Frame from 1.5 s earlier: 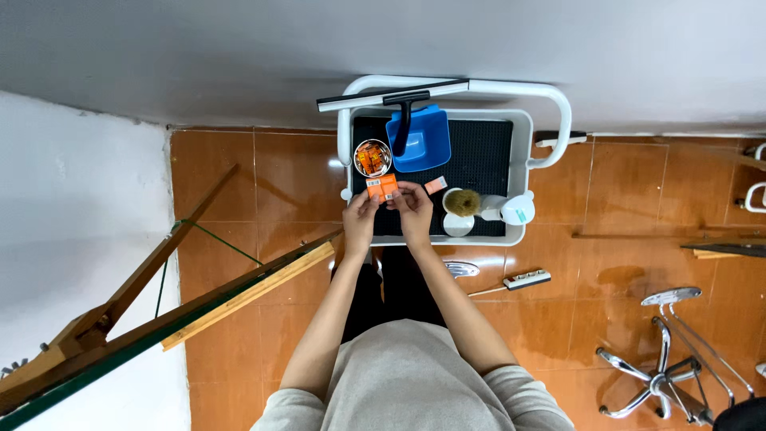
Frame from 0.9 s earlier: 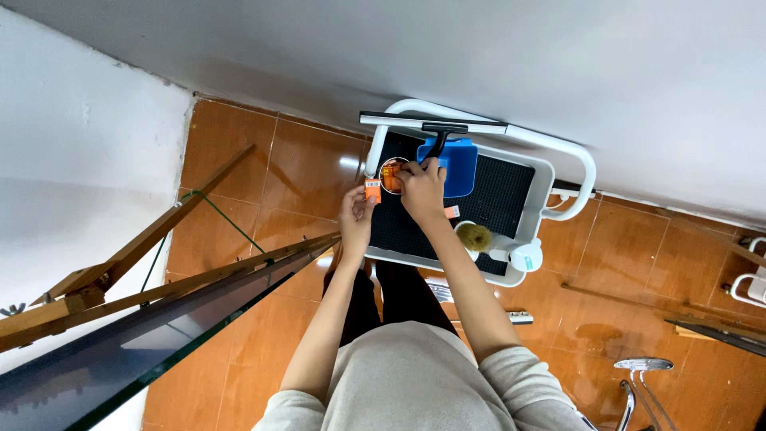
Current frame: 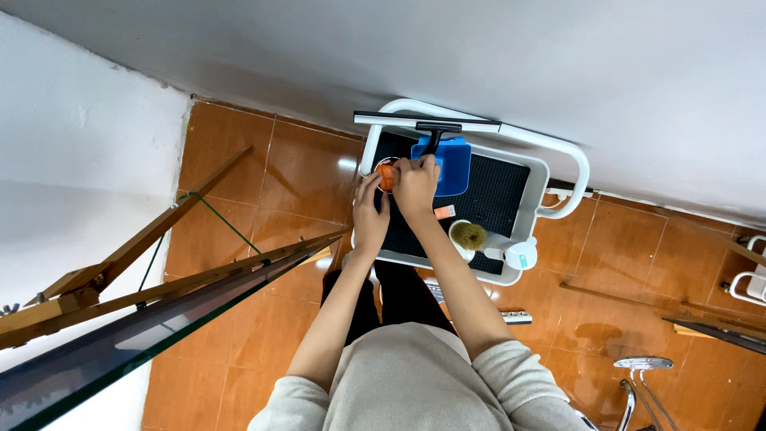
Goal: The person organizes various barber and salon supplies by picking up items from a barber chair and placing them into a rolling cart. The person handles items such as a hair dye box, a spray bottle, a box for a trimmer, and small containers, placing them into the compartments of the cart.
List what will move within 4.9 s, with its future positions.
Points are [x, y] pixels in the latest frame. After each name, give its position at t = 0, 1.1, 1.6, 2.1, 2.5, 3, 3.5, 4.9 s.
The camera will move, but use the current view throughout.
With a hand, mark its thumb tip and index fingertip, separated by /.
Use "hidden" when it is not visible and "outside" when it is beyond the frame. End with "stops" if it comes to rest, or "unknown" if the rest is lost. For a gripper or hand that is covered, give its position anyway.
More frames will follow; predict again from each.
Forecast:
small orange packet: [445, 212] hidden [399, 239] [391, 236] [395, 226] [384, 173] [385, 176] [431, 251]
metal canister: [387, 175] [387, 175] [387, 175] [387, 175] [387, 175] [385, 176] [387, 179] [417, 247]
left hand: [386, 195]/[379, 176] [399, 238]/[402, 220] [392, 239]/[393, 229] [386, 235]/[389, 228] [382, 230]/[382, 220] [381, 212]/[373, 178] [378, 215]/[375, 182] [433, 265]/[427, 232]
right hand: [394, 169]/[396, 170] [420, 234]/[437, 211] [406, 232]/[411, 225] [395, 238]/[399, 232] [398, 227]/[403, 222] [387, 181]/[388, 182] [384, 192]/[385, 186] [448, 255]/[482, 254]

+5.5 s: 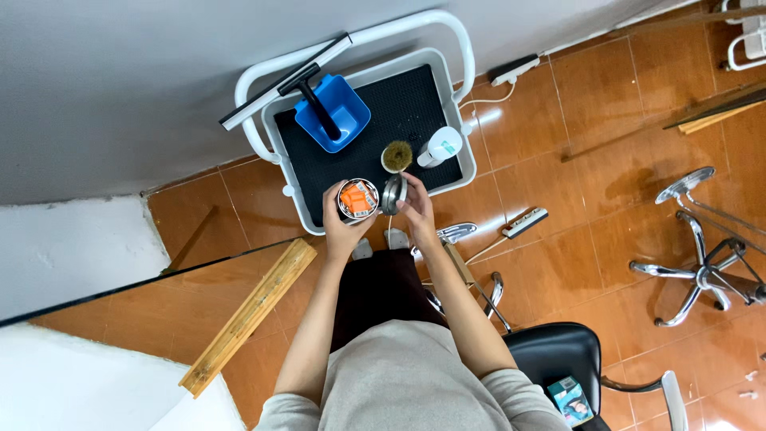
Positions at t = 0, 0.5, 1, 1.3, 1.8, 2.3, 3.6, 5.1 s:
small orange packet: [356, 199] [300, 209] [185, 275] [177, 318] hidden hidden hidden hidden
metal canister: [357, 201] [308, 205] [219, 263] [200, 299] [195, 320] [198, 316] [248, 342] [294, 165]
round metal lid: [393, 194] [351, 188] [264, 234] [194, 316] [178, 345] [185, 332] [233, 351] [291, 159]
left hand: [377, 212]/[345, 182] [341, 224]/[270, 182] [243, 300]/[136, 252] [251, 334]/[126, 297] [248, 349]/[109, 309] [249, 339]/[124, 297] [288, 370]/[177, 272] [312, 188]/[265, 138]
right hand: [397, 202]/[401, 174] [365, 212]/[350, 142] [280, 249]/[248, 159] [241, 329]/[161, 275] [230, 358]/[136, 326] [232, 349]/[149, 306] [264, 419]/[170, 308] [284, 192]/[296, 132]

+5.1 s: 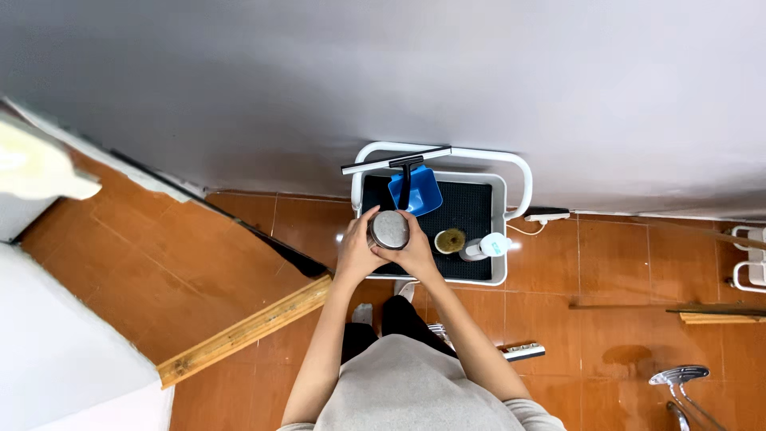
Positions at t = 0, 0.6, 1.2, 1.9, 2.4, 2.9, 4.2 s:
metal canister: [387, 235] [372, 225] [372, 210] [373, 192] stops
round metal lid: [389, 230] [373, 221] [372, 205] [373, 189] stops
tan-bristled brush: [450, 241] [450, 241] [450, 241] [450, 241] [450, 241] [450, 241] [419, 247]
left hand: [393, 257]/[377, 208] [381, 236]/[362, 201] [381, 219]/[360, 190] [374, 200]/[364, 170] [369, 207]/[371, 173] [384, 217]/[382, 203] [428, 254]/[418, 230]
right hand: [372, 251]/[397, 211] [404, 224]/[402, 206] [406, 215]/[401, 210] [402, 219]/[392, 210] [395, 220]/[386, 208] [402, 222]/[398, 206] [464, 255]/[492, 234]

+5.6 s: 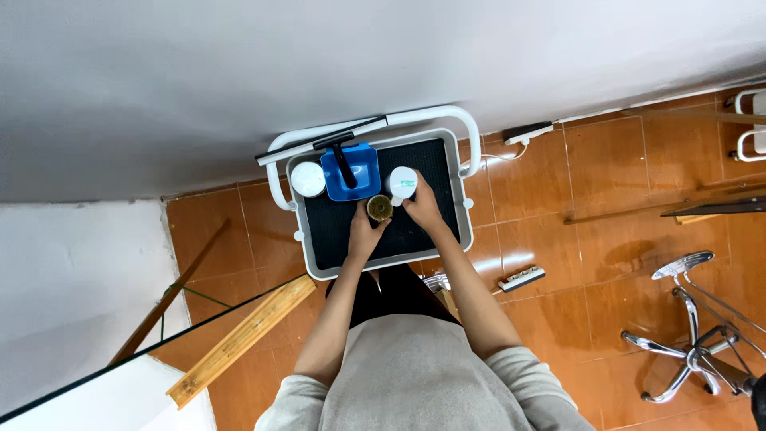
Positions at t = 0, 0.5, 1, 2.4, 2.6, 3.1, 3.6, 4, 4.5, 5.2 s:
tan-bristled brush: [379, 208] [395, 210] stops
white spray bottle: [401, 184] [442, 222] [437, 271] outside outside outside outside outside outside outside
left hand: [390, 219]/[372, 198] [379, 234]/[368, 203] [401, 301]/[403, 280] outside outside outside outside outside outside outside
right hand: [404, 200]/[403, 175] [453, 219]/[457, 205] [447, 298]/[455, 264] outside outside outside outside outside outside outside

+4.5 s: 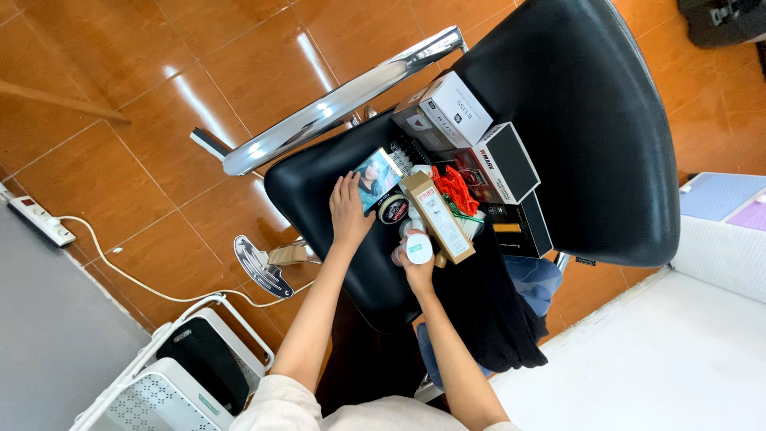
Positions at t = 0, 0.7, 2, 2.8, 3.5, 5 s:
white spray bottle: [415, 249] [418, 258] outside hidden hidden outside
blue hair dye box: [375, 178] [364, 218] [206, 403] outside outside outside
left hand: [372, 213]/[356, 174] [370, 253]/[336, 219] outside outside unknown
right hand: [400, 252]/[408, 233] [403, 258]/[412, 241] outside outside outside outside

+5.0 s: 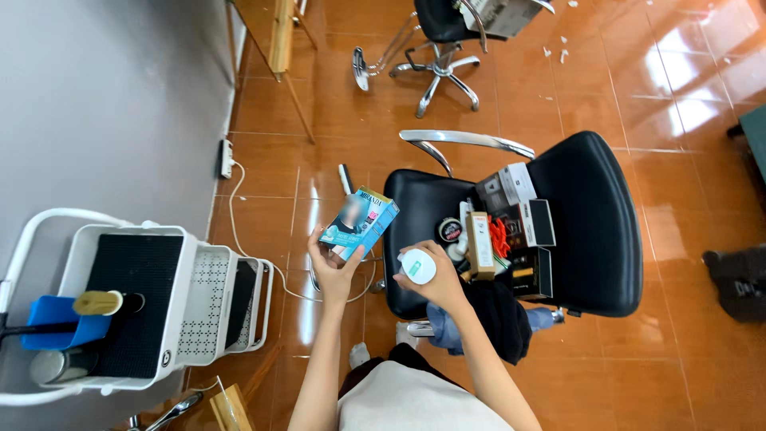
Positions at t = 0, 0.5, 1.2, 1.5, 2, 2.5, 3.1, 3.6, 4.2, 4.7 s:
white spray bottle: [416, 267] [425, 241] [398, 194] stops
blue hair dye box: [359, 224] [398, 224] [407, 215] [415, 224] [416, 224] [421, 225] [417, 222] [407, 214] [407, 214] [391, 236]
black cloth: [499, 317] [499, 317] [440, 253] [446, 269] [475, 265] [480, 268] [464, 280] [438, 265] [408, 250] [388, 266]
left hand: [361, 249]/[321, 225] [380, 229]/[381, 226] [392, 217]/[392, 219] [400, 225]/[400, 227] [400, 225]/[402, 226] [404, 224]/[408, 226] [401, 224]/[406, 222] [390, 213]/[398, 211] [382, 196]/[405, 209] [372, 213]/[391, 226]
right hand: [397, 280]/[404, 255] [423, 232]/[431, 235] [440, 241]/[459, 226] [465, 251]/[468, 245] [502, 250]/[506, 251] [494, 250]/[498, 251] [479, 270]/[481, 258] [447, 269]/[461, 256] [409, 243]/[425, 222] [429, 240]/[428, 243]

